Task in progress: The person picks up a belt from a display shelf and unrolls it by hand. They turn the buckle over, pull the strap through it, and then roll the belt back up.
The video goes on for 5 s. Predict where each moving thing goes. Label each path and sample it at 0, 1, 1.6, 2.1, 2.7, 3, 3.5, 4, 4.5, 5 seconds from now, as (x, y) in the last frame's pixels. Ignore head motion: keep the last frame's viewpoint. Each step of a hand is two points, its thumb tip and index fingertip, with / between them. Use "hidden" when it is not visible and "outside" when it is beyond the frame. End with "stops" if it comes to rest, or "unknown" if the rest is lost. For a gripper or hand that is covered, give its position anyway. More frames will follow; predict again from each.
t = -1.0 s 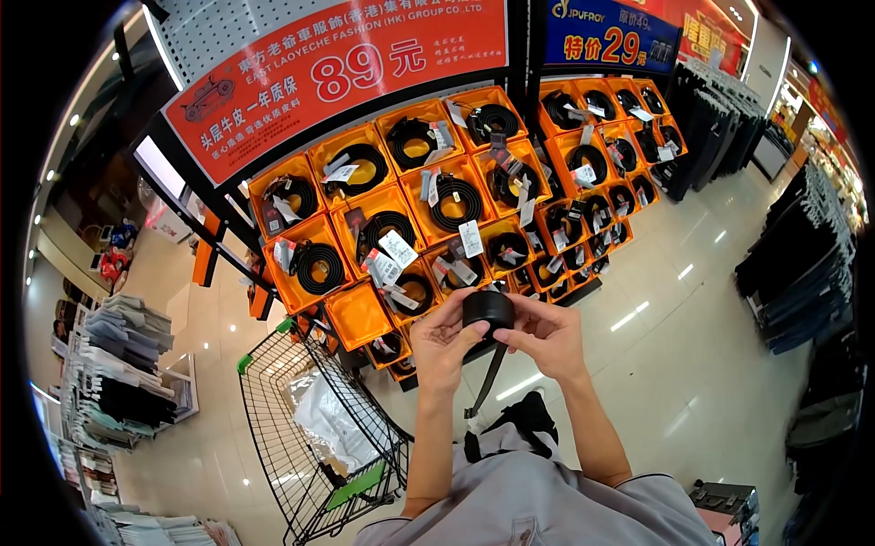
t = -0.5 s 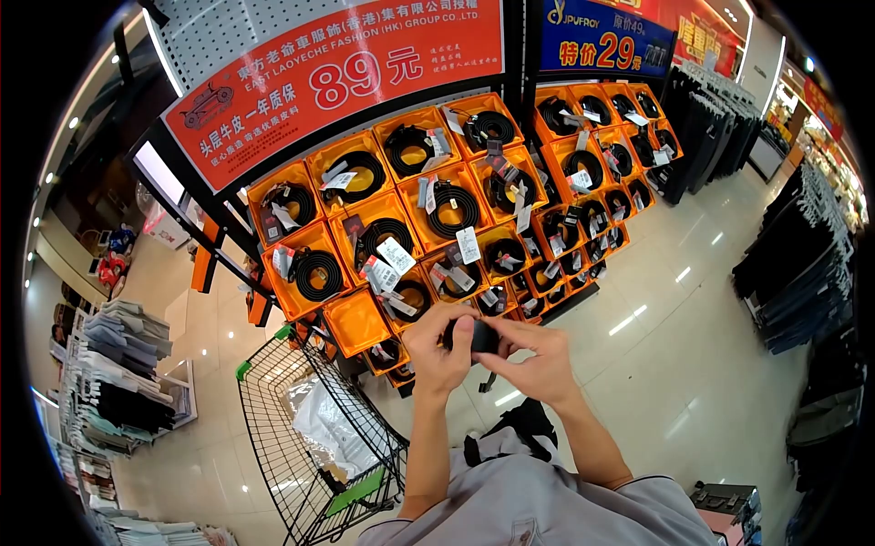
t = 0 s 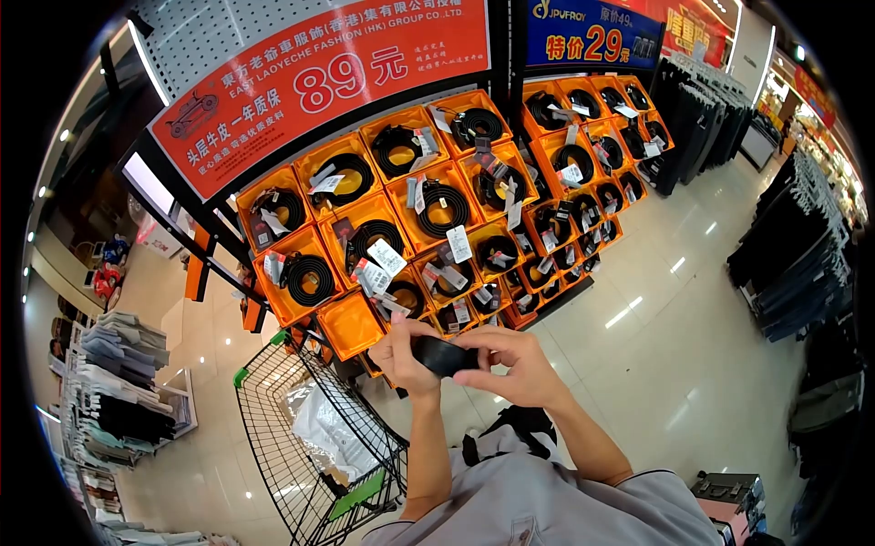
black leather belt: (443, 356) (443, 360) (452, 360) (454, 363) (464, 366) (459, 364) (454, 365) (473, 363) (444, 371) (447, 365)
left hand: (393, 315)/(433, 333) (408, 307)/(439, 333) (410, 314)/(448, 336) (411, 312)/(450, 335) (428, 325)/(458, 342) (407, 320)/(444, 337) (402, 316)/(444, 339) (421, 319)/(452, 342) (380, 317)/(429, 348) (392, 309)/(433, 340)
right hand: (460, 377)/(456, 345) (457, 377)/(449, 361) (456, 376)/(461, 374) (463, 369)/(462, 372) (465, 370)/(459, 367) (462, 364)/(460, 344) (465, 370)/(459, 353) (488, 358)/(490, 329) (461, 383)/(448, 363) (460, 376)/(459, 369)

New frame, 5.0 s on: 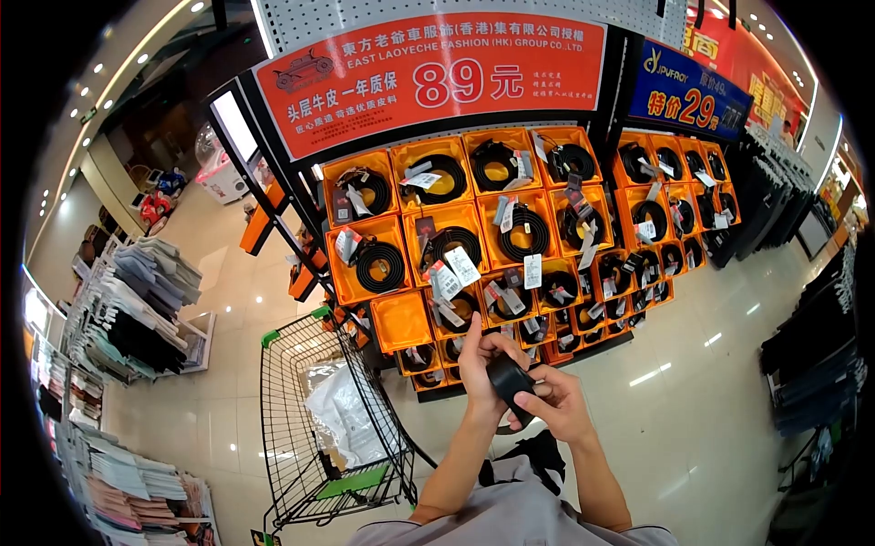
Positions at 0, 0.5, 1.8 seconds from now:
left hand: (470, 318)/(504, 357) (484, 317)/(515, 353) (494, 335)/(521, 373)

